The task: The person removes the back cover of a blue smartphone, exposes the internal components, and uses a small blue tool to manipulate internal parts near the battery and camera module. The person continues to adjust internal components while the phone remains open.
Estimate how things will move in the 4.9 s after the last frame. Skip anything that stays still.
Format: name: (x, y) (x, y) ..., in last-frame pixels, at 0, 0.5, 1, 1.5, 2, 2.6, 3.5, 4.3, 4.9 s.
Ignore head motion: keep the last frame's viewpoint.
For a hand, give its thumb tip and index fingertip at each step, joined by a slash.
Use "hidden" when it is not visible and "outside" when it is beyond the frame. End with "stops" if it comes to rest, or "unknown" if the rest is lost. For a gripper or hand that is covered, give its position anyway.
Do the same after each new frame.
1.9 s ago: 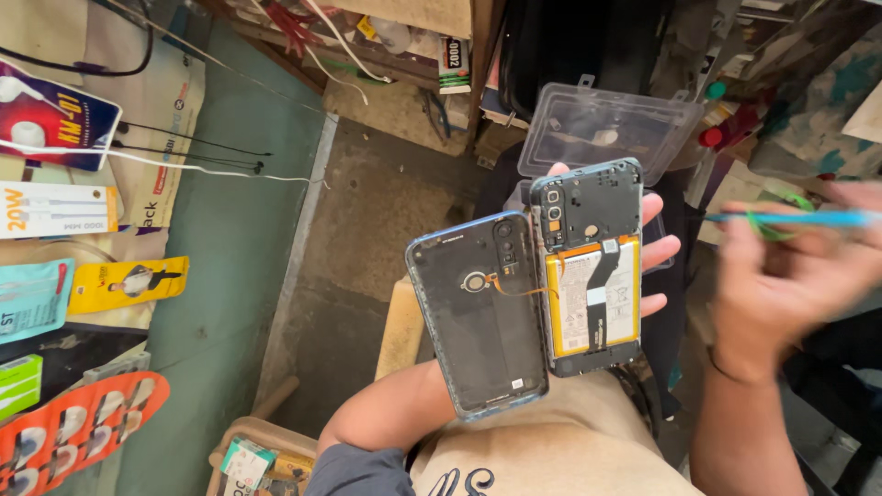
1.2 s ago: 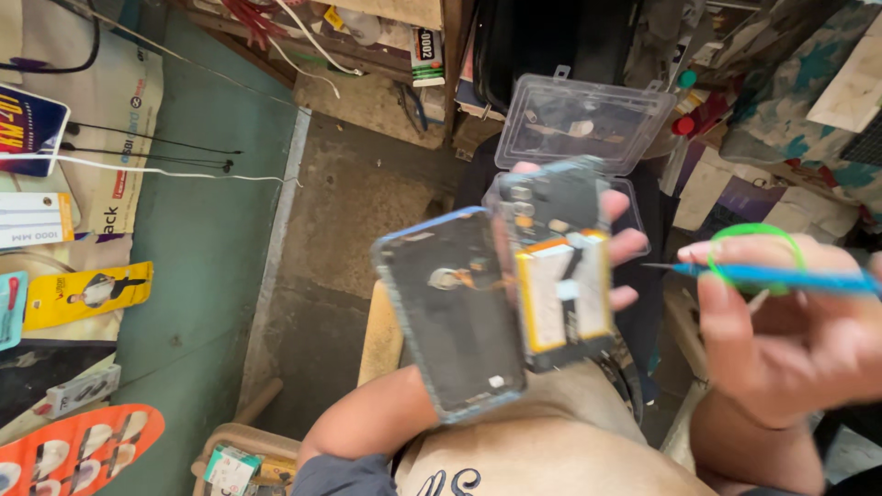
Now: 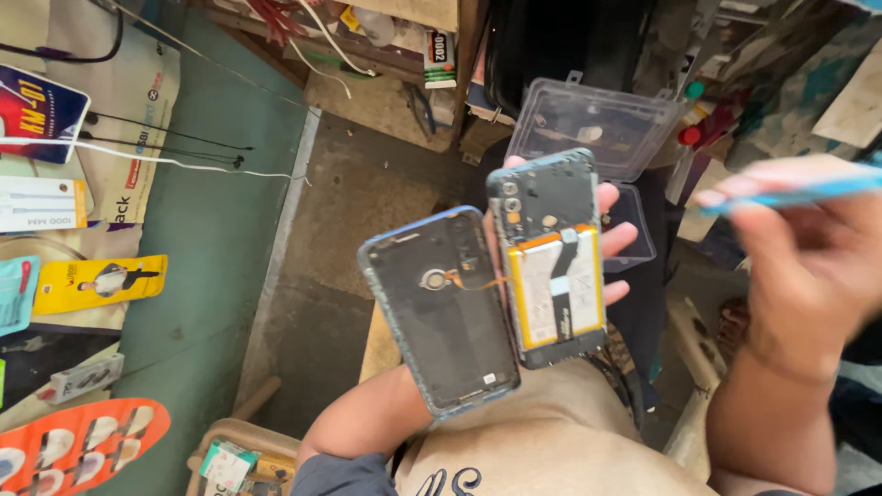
opened smartphone body: (550, 259) (609, 299) (606, 308) (614, 317) hidden hidden hidden hidden hidden
blue phone back cover: (441, 311) (492, 337) (506, 343) (511, 345) hidden hidden hidden hidden hidden
blue precision screwdriver: (797, 194) (699, 342) (688, 368) (670, 386) (659, 385) (659, 408) (625, 349) (582, 352) (582, 332)
left hand: (495, 183)/(566, 162) (568, 261)/(643, 243) (573, 272)/(640, 258) (589, 269)/(668, 255) unknown
right hand: (722, 210)/(743, 199) (644, 326)/(782, 367) (632, 340)/(767, 425) (582, 328)/(726, 405) (606, 344)/(744, 409) (630, 401)/(711, 430) (611, 329)/(666, 381) (573, 337)/(612, 369) (584, 309)/(600, 333)

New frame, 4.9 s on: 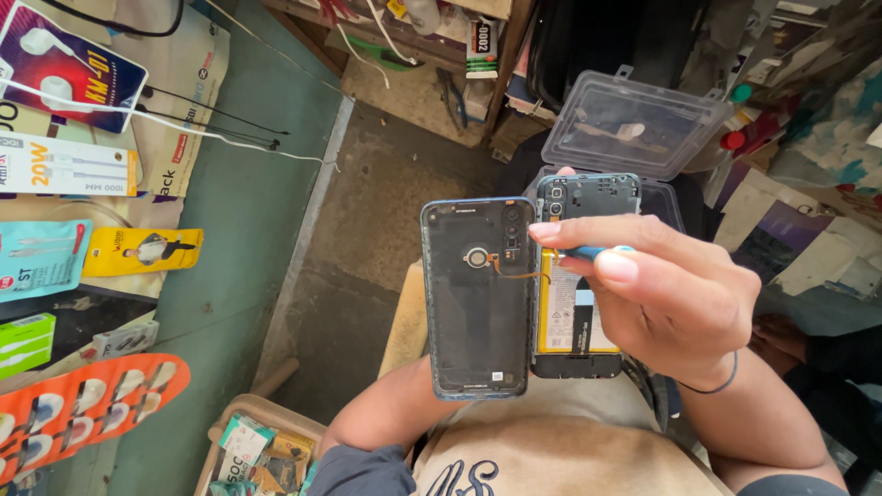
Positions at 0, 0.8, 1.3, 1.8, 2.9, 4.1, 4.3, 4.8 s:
blue precision screwdriver: (587, 252) (593, 248) (552, 249) (600, 271) (596, 261) (708, 264) (734, 287) (711, 283)
right hand: (591, 241)/(602, 237) (579, 234)/(627, 231) (527, 291)/(590, 252) (588, 254)/(636, 269) (568, 261)/(643, 249) (632, 260)/(799, 262) (658, 261)/(856, 295) (641, 261)/(845, 299)

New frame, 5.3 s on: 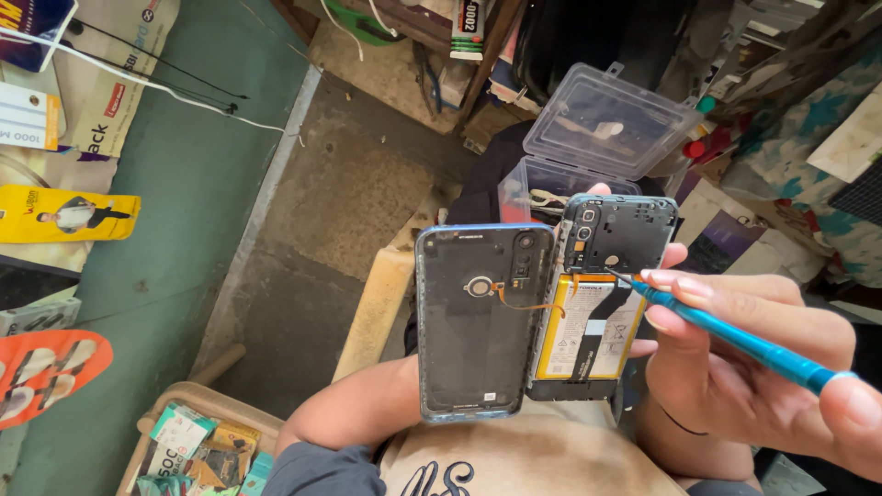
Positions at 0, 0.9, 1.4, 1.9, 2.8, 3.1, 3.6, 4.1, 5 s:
opened smartphone body: (599, 298) (597, 294) (596, 293) (606, 291) (612, 292) (618, 300) (629, 301) (644, 305) (651, 302)
blue phone back cover: (480, 322) (489, 320) (487, 317) (476, 316) (463, 315) (466, 321) (470, 318) (481, 318) (488, 314)
blue precision screwdriver: (728, 332) (700, 302) (693, 310) (702, 311) (734, 327) (749, 336) (761, 336) (778, 318) (772, 329)
left hand: (511, 204)/(603, 201) (534, 245)/(607, 232) (537, 246)/(621, 237) (527, 246)/(598, 218) (584, 248)/(630, 179) (583, 275)/(622, 188) (587, 290)/(619, 190) (599, 277)/(632, 186) (580, 262)/(630, 185)
right hand: (661, 299)/(704, 302) (660, 267)/(696, 277) (666, 315)/(674, 290) (628, 301)/(777, 333) (651, 299)/(819, 368) (716, 367)/(735, 293) (689, 336)/(815, 367) (701, 286)/outside (706, 311)/outside

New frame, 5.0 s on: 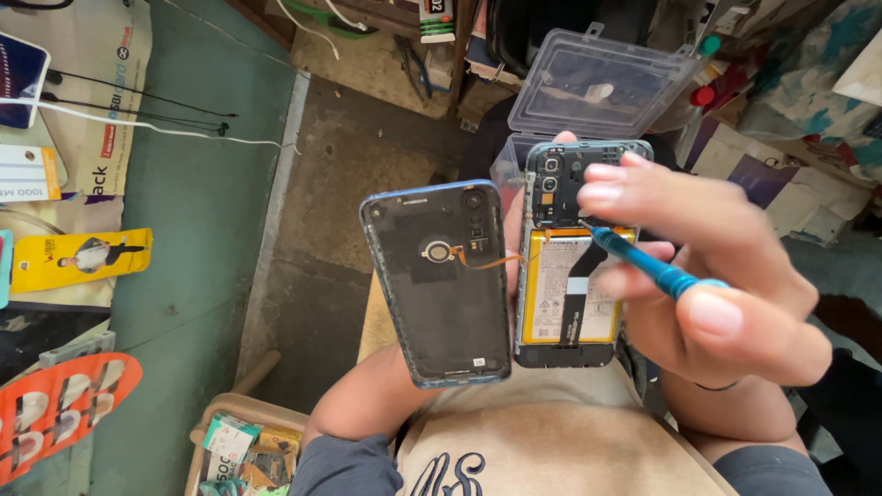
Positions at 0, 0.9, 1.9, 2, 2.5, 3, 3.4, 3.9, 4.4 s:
opened smartphone body: (579, 254) (574, 247) (571, 237) stops
blue phone back cover: (440, 282) (447, 269) (453, 252) (456, 255) (451, 258) (450, 258) (453, 259) (452, 261) (462, 258)
blue precision screwdriver: (644, 262) (638, 240) (637, 234) (638, 234) (624, 235) (618, 233) (632, 230) (681, 150) (660, 148)
left hand: (505, 226)/(556, 151) (552, 248)/(561, 170) (559, 233)/(567, 164) (560, 234)/(567, 161) (558, 241)/(560, 158) (562, 244)/(559, 156) (534, 234)/(556, 157) (534, 243)/(529, 145) (524, 236)/(517, 160)
right hand: (607, 254)/(718, 265) (618, 237)/(680, 237) (607, 239)/(707, 238) (588, 248)/(700, 248) (575, 243)/(678, 242) (571, 242)/(670, 240) (599, 221)/(693, 223) (627, 155)/(810, 136) (618, 150)/(776, 143)

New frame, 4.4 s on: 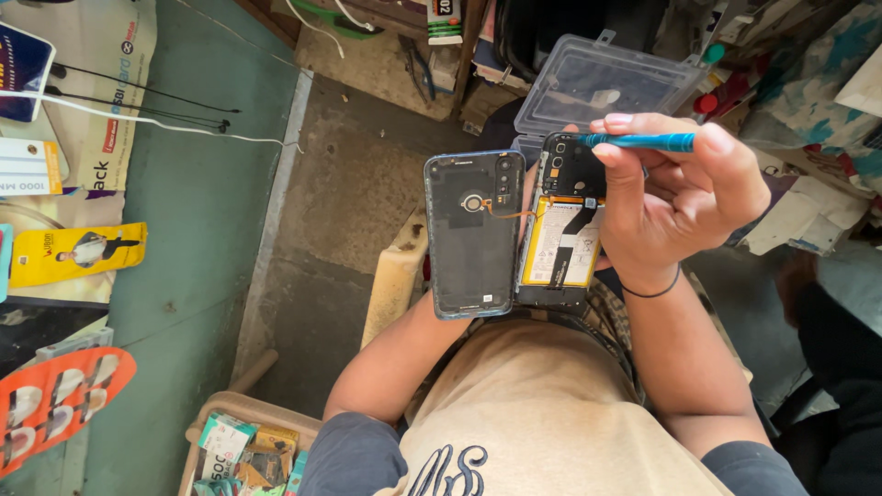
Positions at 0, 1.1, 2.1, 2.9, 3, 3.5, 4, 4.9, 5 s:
opened smartphone body: (565, 220) (564, 220) (563, 221) (544, 229) (542, 230) (526, 233) (502, 224) (522, 214) (522, 214)
blue phone back cover: (474, 234) (479, 234) (476, 232) (463, 237) (461, 238) (440, 235) (403, 223) (424, 212) (424, 212)
blue precision screwdriver: (635, 141) (608, 135) (588, 135) (575, 153) (571, 157) (534, 158) (536, 142) (539, 108) (528, 113)
left hand: (528, 214)/(523, 152) (537, 216)/(526, 155) (533, 219)/(523, 159) (518, 224)/(514, 162) (517, 227)/(516, 162) (508, 237)/(531, 166) (456, 206)/(465, 151) (476, 199)/(497, 150) (470, 194)/(489, 149)
right hand: (605, 142)/(713, 136) (577, 142)/(665, 127) (571, 131)/(622, 124) (553, 150)/(602, 146) (553, 152)/(601, 153) (545, 156)/(563, 155) (492, 134)/(505, 130) (525, 107)/(561, 78) (523, 110)/(556, 88)

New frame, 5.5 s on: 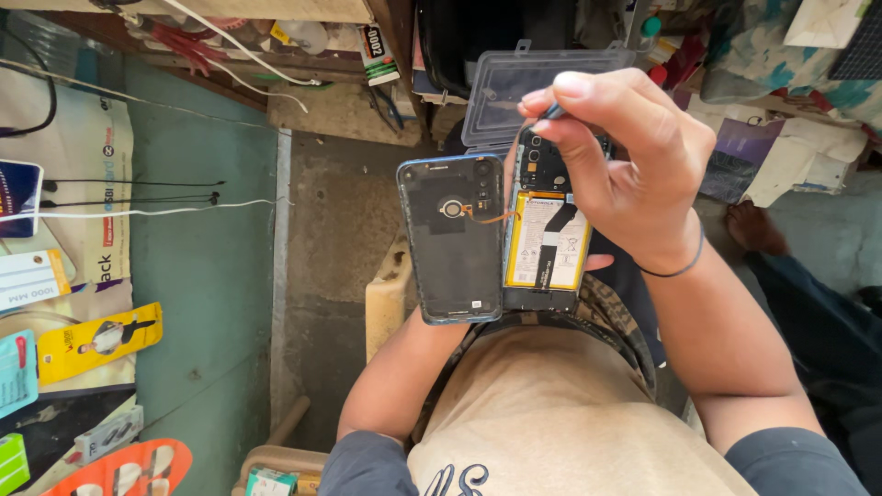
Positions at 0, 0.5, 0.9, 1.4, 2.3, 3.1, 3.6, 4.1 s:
blue precision screwdriver: (550, 113) (567, 113) (578, 113) (592, 108) (655, 100) (646, 117) (621, 128) (615, 113)
left hand: (499, 204)/(511, 160) (509, 200)/(547, 161) (510, 193)/(545, 144) (509, 183)/(543, 126) (499, 164)/(548, 122) (491, 161)/(548, 118) (502, 175)/(543, 125) (500, 176)/(544, 119)
right hand: (531, 116)/(572, 82) (537, 149)/(587, 107) (558, 123)/(600, 88) (561, 121)/(617, 78) (614, 118)/(742, 75) (611, 130)/(721, 99) (605, 140)/(677, 114) (584, 128)/(661, 83)

